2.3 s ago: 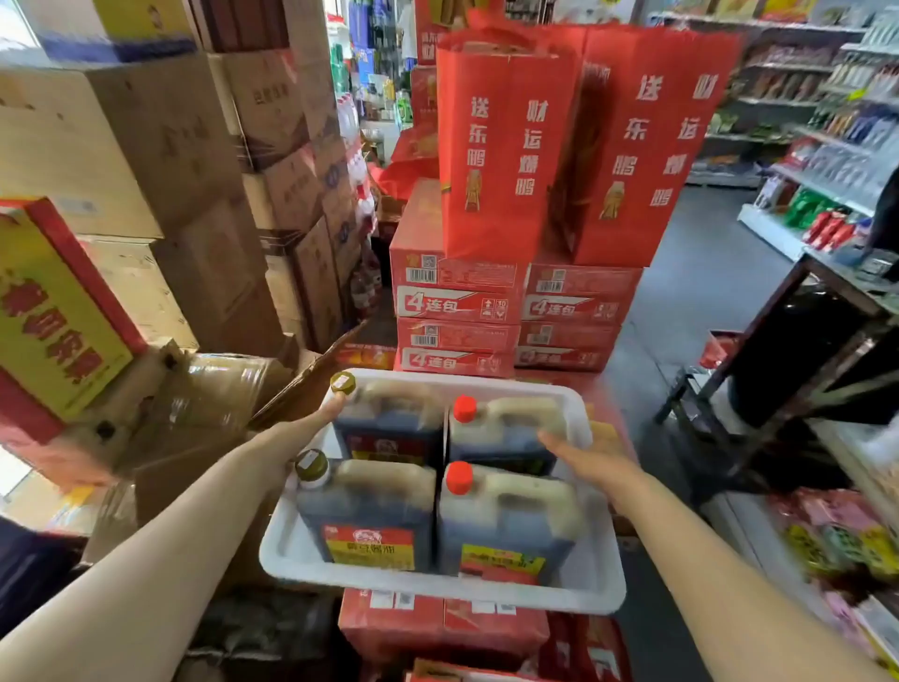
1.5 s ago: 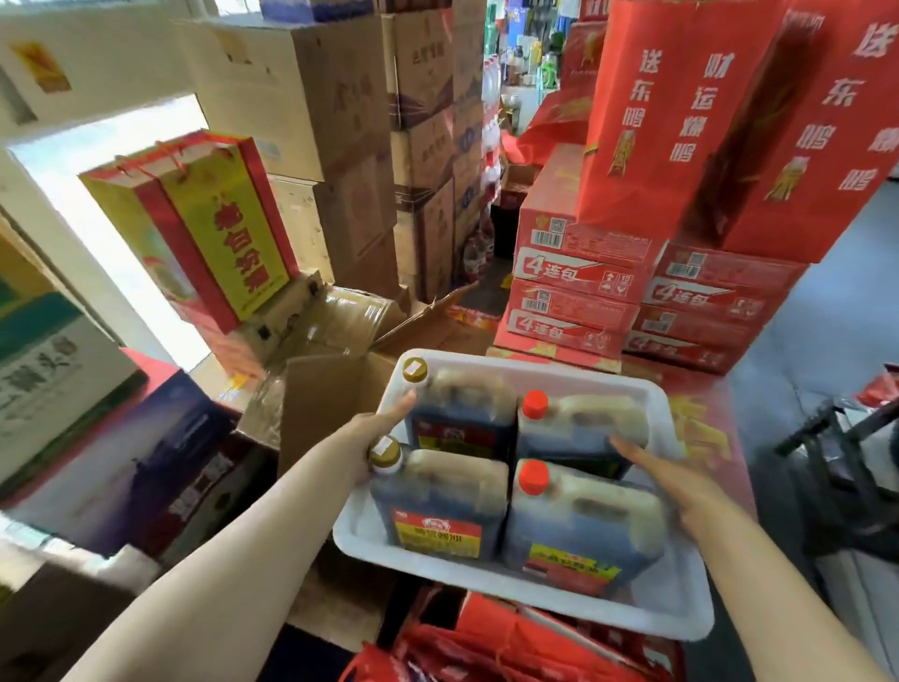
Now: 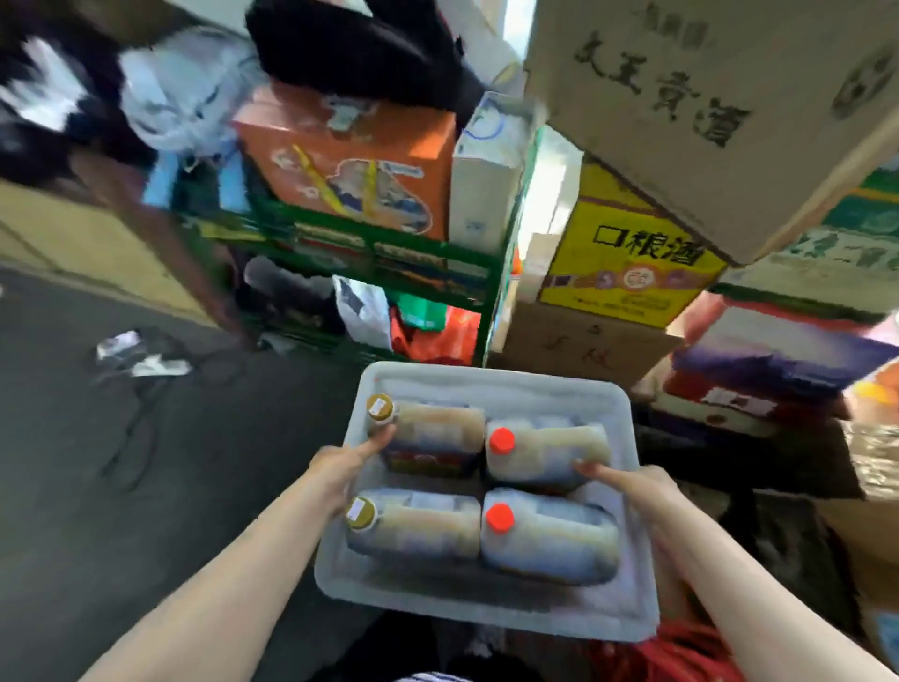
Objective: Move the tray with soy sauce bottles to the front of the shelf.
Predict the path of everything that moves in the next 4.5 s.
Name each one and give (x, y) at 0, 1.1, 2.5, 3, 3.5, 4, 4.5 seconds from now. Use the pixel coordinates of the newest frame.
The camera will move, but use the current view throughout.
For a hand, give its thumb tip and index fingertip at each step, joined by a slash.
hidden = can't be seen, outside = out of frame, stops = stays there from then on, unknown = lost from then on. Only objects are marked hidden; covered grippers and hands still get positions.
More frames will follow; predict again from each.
white plastic tray: (487, 499) (48, 429) outside outside outside outside outside
gold-capped soy sauce jug: (428, 433) outside outside outside outside outside outside
red-capped soy sauce jug: (548, 454) (70, 371) outside outside outside outside outside
red-capped soy sauce jug: (549, 536) (119, 398) outside outside outside outside outside
gold-capped soy sauce jug: (414, 526) (3, 495) outside outside outside outside outside
left hand: (398, 424)/(367, 460) outside outside outside outside outside outside
right hand: (572, 463)/(613, 483) (56, 345)/(144, 341) outside outside outside outside outside

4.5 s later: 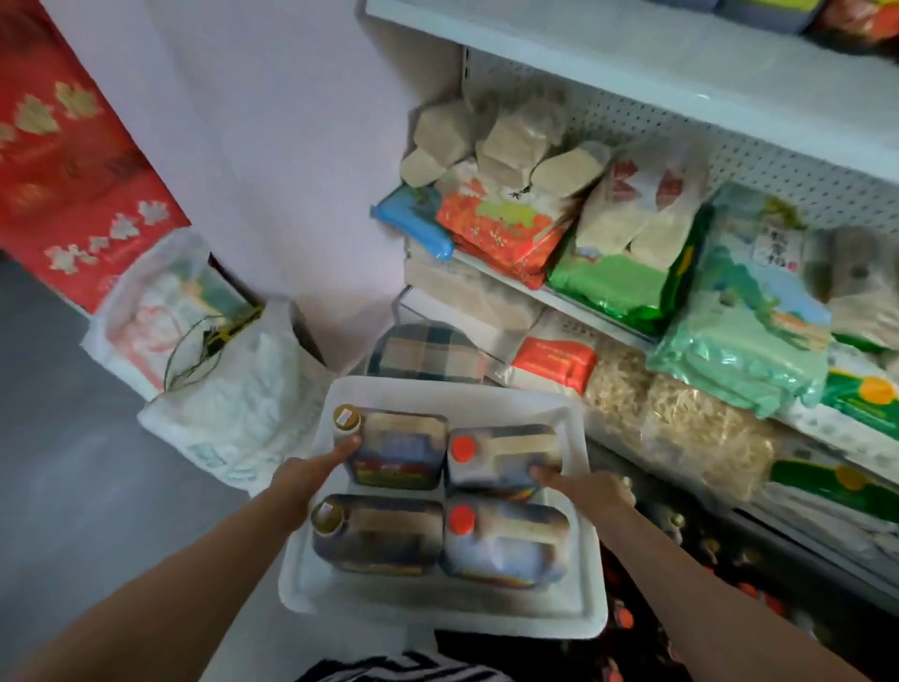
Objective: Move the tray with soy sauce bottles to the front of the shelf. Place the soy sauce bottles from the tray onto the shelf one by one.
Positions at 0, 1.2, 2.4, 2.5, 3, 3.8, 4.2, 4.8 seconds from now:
white plastic tray: (447, 503) (422, 327) (418, 312) stops
gold-capped soy sauce jug: (393, 447) (399, 289) (395, 276) (396, 281) (406, 274) (407, 273) (401, 254) (393, 173)
red-capped soy sauce jug: (503, 460) (465, 331) stops
red-capped soy sauce jug: (506, 540) (446, 367) stops
gold-capped soy sauce jug: (378, 533) (372, 355) (378, 359) stops
left hand: (359, 433)/(332, 457) (381, 284)/(362, 312) (384, 287)/(385, 278) (383, 296)/(388, 281) (402, 262)/(400, 273) (402, 289)/(398, 268) (399, 252)/(391, 246) (392, 151)/(388, 174)
right hand: (531, 467)/(577, 488) (477, 342)/(498, 369) (410, 292)/(424, 283) (410, 297)/(425, 290) (418, 296)/(436, 277) (423, 291)/(442, 274) (424, 253)/(443, 251) (416, 199)/(428, 183)

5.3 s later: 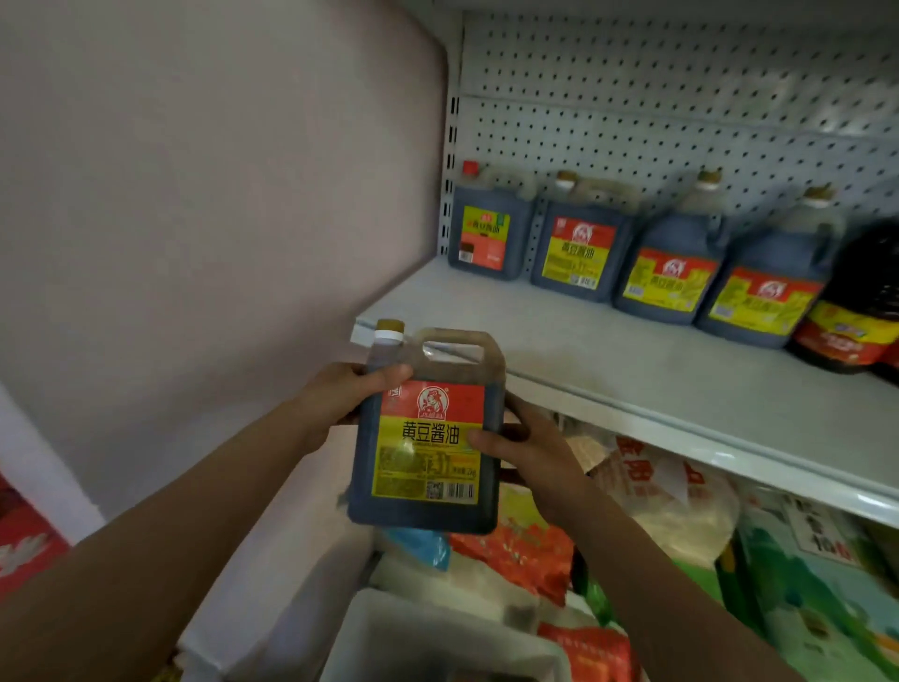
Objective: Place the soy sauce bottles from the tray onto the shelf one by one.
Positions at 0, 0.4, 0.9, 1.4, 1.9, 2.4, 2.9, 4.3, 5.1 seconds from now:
gold-capped soy sauce jug: (430, 432) (480, 311) (540, 286) (563, 273) (564, 274) (568, 268) stops
red-capped soy sauce jug: outside outside outside outside outside outside outside (491, 663) (490, 658)
left hand: (419, 372)/(403, 385) (466, 259)/(454, 254) (522, 262)/(517, 220) (545, 257)/(536, 214) (550, 257)/(533, 224) (518, 368)/(500, 365) (493, 620)/(478, 603) (472, 677)/(467, 622) (477, 663)/(471, 616)
right hand: (467, 437)/(482, 388) (511, 320)/(534, 275) (561, 308)/(583, 276) (582, 295)/(600, 275) (584, 305)/(594, 291) (602, 393)/(622, 391) (547, 621)/(554, 616) outside/(523, 646) (507, 667)/(515, 636)

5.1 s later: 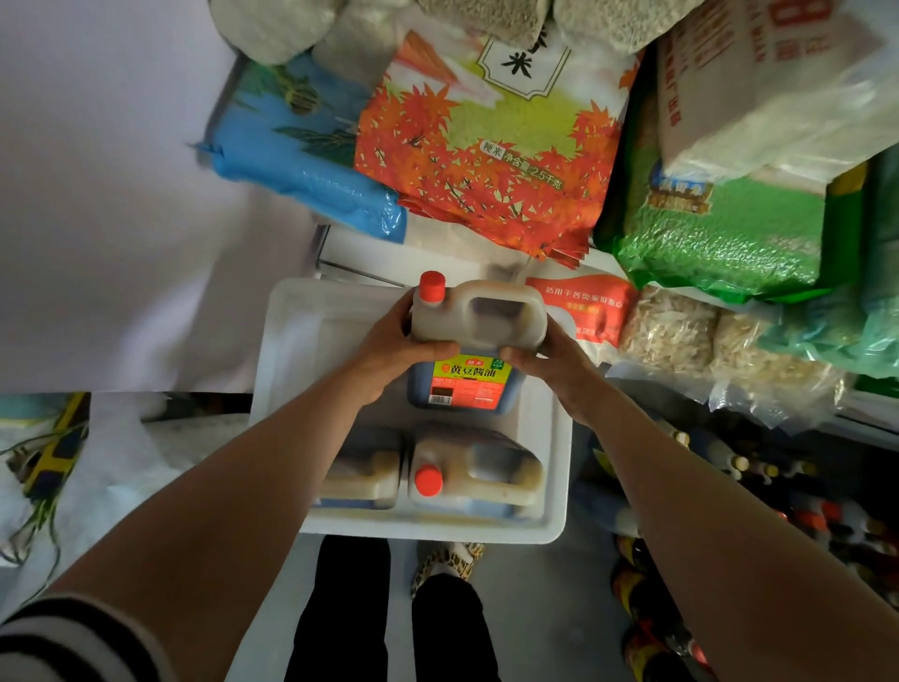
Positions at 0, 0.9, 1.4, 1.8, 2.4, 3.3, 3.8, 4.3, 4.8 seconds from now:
left hand: (458, 352)/(446, 298) outside unknown
right hand: (499, 353)/(508, 313) outside unknown

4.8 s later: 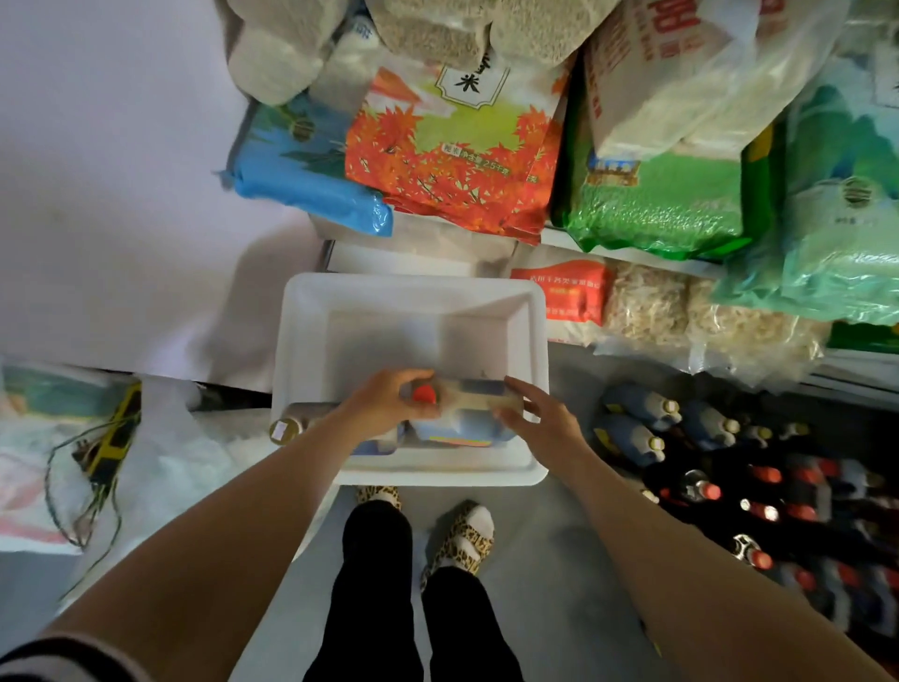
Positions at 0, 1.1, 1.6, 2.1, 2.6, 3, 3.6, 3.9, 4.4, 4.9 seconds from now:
red-capped soy sauce jug: (464, 412) (458, 344) (363, 99) hidden outside outside outside outside outside outside
left hand: (436, 417)/(427, 377) (432, 345)/(425, 292) (236, 33)/outside unknown
right hand: (496, 406)/(505, 376) (481, 344)/(497, 295) (336, 13)/outside unknown

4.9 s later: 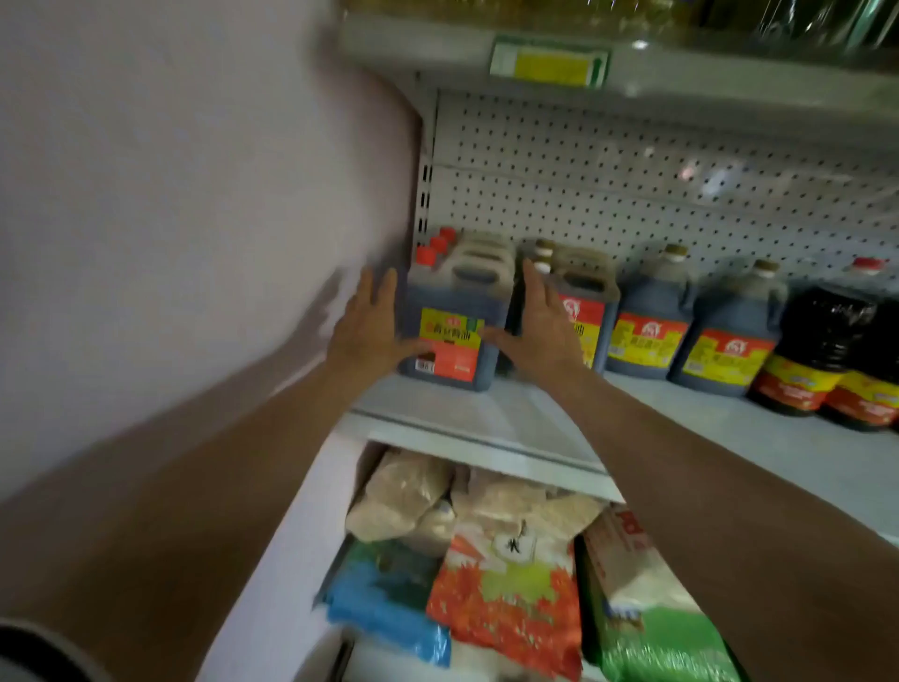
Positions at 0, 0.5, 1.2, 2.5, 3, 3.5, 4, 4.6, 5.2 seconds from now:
gold-capped soy sauce jug: (582, 318) (582, 318) (582, 318) (582, 318) (582, 318) (582, 318) (576, 286) (581, 284) (594, 283)
gold-capped soy sauce jug: outside outside outside (527, 500) (584, 359) (576, 366) (573, 364) (576, 365) (579, 368)
left hand: (432, 345)/(386, 267) outside outside (526, 457)/(499, 405) (581, 331)/(557, 288) (570, 339)/(544, 294) (567, 330)/(542, 288) (575, 337)/(540, 292) (568, 351)/(542, 296)
right hand: (484, 330)/(532, 259) outside outside (574, 403)/(582, 428) (630, 284)/(626, 304) (639, 277)/(629, 293) (598, 287)/(599, 289) (610, 312)/(614, 282) (628, 356)/(626, 318)

